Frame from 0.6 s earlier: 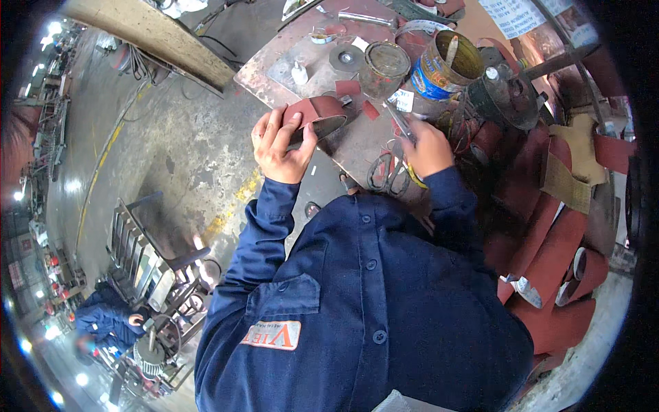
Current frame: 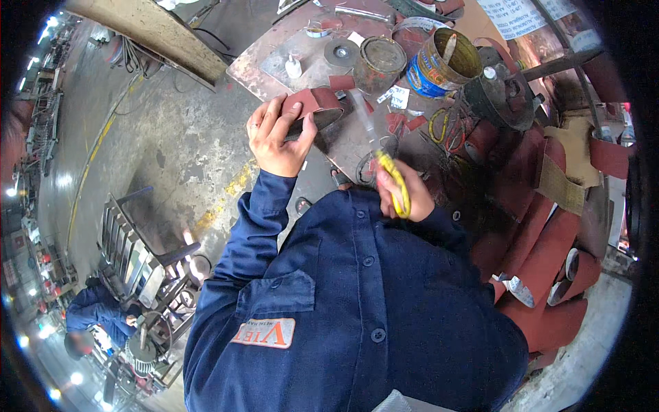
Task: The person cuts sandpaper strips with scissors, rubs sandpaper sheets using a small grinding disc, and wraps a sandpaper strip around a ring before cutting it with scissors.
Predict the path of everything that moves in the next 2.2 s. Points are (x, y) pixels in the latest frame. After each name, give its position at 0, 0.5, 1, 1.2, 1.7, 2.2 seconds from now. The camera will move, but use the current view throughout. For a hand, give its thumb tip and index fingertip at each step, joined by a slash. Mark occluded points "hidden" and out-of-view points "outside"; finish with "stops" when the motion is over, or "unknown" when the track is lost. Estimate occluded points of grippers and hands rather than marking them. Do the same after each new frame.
yellow-handled scissors: (381, 154) (349, 164) (347, 156) stops
red sandpaper strip: (312, 103) (316, 105) (323, 108) (324, 108) (325, 109) (328, 115)
left hand: (307, 119)/(299, 107) (313, 119)/(307, 108) (322, 126)/(318, 114) (322, 127)/(320, 115) (324, 130)/(321, 115) (328, 135)/(326, 121)
right hand: (378, 177)/(377, 177) (341, 176)/(355, 187) (341, 173)/(355, 175) (341, 172)/(353, 173) (338, 173)/(354, 179) (339, 172)/(355, 174)

